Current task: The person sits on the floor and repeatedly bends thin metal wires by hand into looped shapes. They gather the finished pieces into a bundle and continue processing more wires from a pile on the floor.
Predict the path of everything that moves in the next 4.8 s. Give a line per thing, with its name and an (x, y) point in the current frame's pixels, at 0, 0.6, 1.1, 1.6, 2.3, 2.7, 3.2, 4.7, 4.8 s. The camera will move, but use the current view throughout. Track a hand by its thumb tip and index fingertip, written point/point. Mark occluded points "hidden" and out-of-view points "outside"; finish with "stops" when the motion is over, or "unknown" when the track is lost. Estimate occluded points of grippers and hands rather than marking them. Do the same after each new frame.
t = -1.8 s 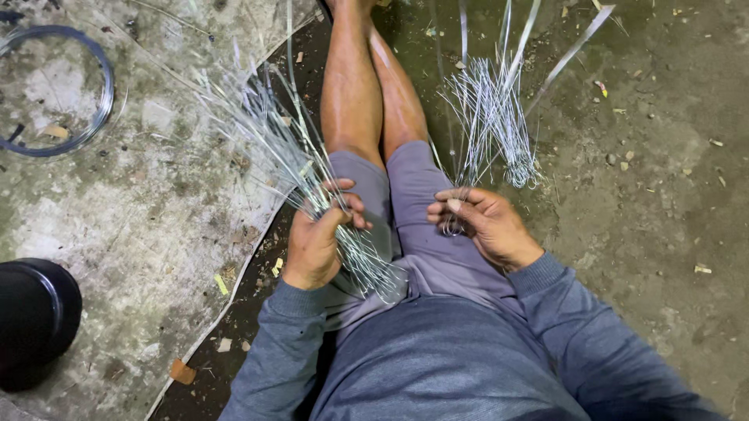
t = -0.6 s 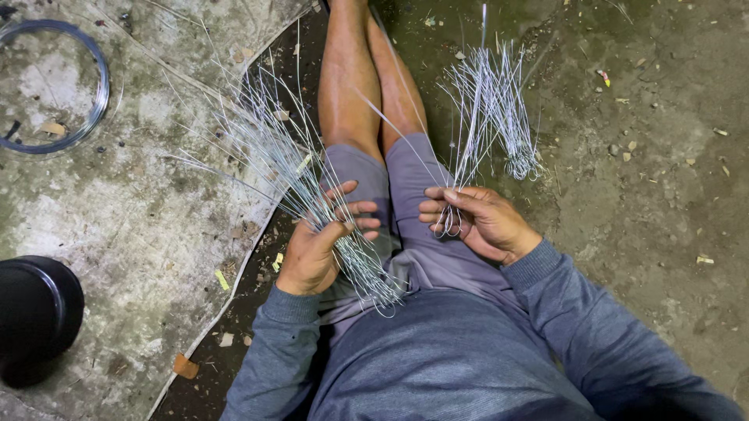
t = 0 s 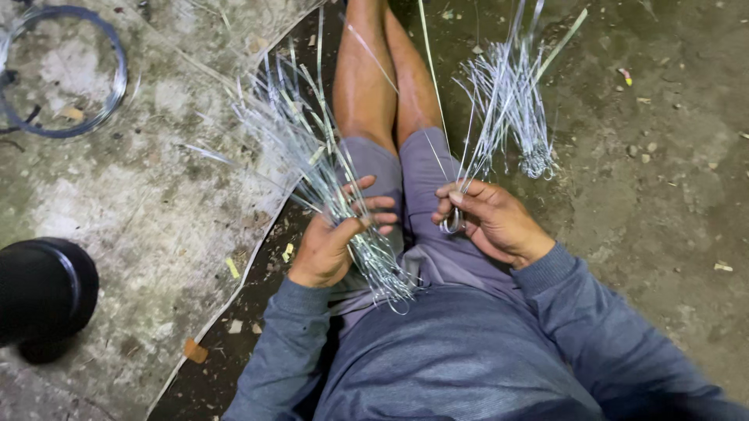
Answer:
large bundle of looped wires: (330, 193) (342, 193) (213, 166) (242, 152) (375, 149) (387, 173) (401, 179) (392, 190) (393, 189)
small bunch of looped wires: (470, 140) (380, 166) (436, 138) (572, 78) hidden hidden hidden hidden hidden
left hand: (365, 216)/(370, 178) (382, 214)/(380, 183) (241, 156)/(236, 147) (286, 155)/(281, 140) (401, 167)/(408, 145) (421, 195)/(425, 167) (423, 203)/(420, 175) (416, 238)/(415, 174) (415, 235)/(414, 174)
right hand: (457, 194)/(441, 194) (397, 234)/(398, 236) (492, 211)/(493, 213) (556, 139)/(559, 140) (473, 170)/(464, 162) (437, 207)/(435, 211) (431, 229)/(435, 229) (461, 218)/(456, 215) (454, 225)/(447, 228)

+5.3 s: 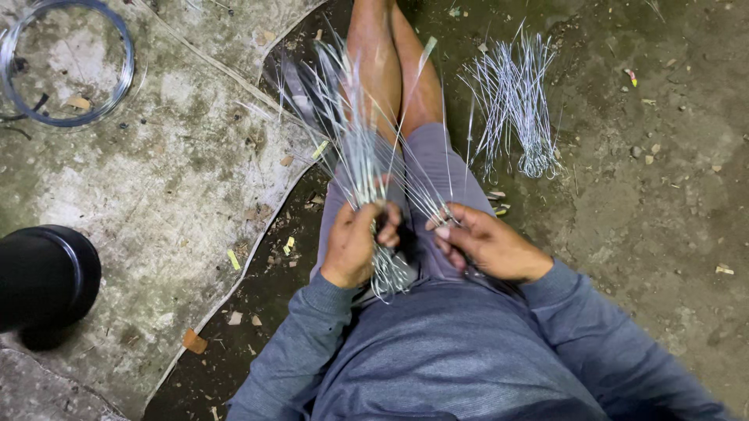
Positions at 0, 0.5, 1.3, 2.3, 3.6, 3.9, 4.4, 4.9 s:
large bundle of looped wires: (364, 181) (216, 167) (355, 168) (380, 177) (390, 174) (386, 175) (387, 176) (380, 177)
small bunch of looped wires: (421, 175) (493, 133) (444, 175) (433, 167) (446, 159) (442, 160) (435, 164) (441, 150)
left hand: (379, 202)/(391, 180) (258, 156)/(262, 155) (396, 193)/(387, 201) (418, 203)/(411, 209) (419, 219)/(411, 202) (418, 215)/(410, 197) stops
right hand: (440, 233)/(428, 231) (509, 194)/(497, 195) (437, 206)/(413, 216) (433, 254)/(430, 240) (450, 238)/(428, 214) (455, 242)/(430, 229) (449, 239)/(424, 230) (455, 203)/(444, 211)

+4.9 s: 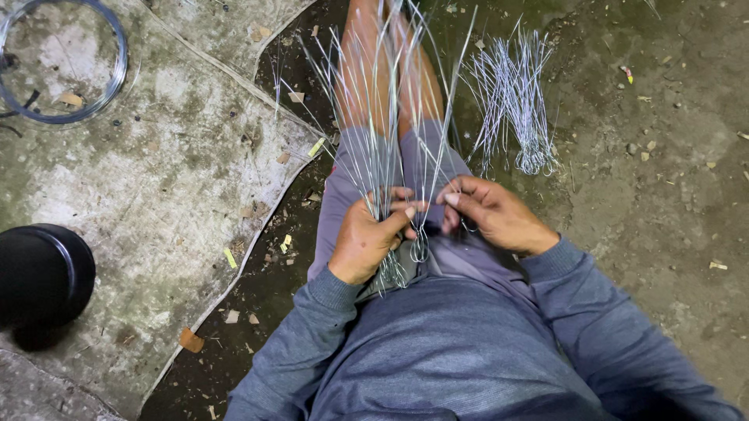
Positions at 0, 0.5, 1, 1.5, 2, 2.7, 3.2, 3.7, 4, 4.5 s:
large bundle of looped wires: (377, 173) (381, 174) (379, 174) (364, 156) (268, 121) (359, 136) (368, 147) (367, 190) stops
small bunch of looped wires: (438, 146) (438, 159) (436, 159) (422, 157) (599, 108) (534, 89) hidden hidden hidden hidden
left hand: (411, 208)/(410, 195) (420, 213)/(416, 198) (419, 209)/(414, 197) (399, 189)/(394, 180) (310, 141)/(300, 134) (395, 167)/(388, 163) (401, 182)/(402, 166) (399, 234)/(397, 199) (399, 233)/(402, 195) (398, 228)/(405, 191)
right hand: (451, 199)/(441, 207) (435, 209)/(436, 209) (445, 203)/(442, 215) (447, 207)/(439, 221) (501, 148)/(486, 164) (518, 128)/(556, 114) (415, 195)/(408, 203) (426, 237)/(421, 247) (417, 249)/(419, 249) (442, 233)/(438, 234)

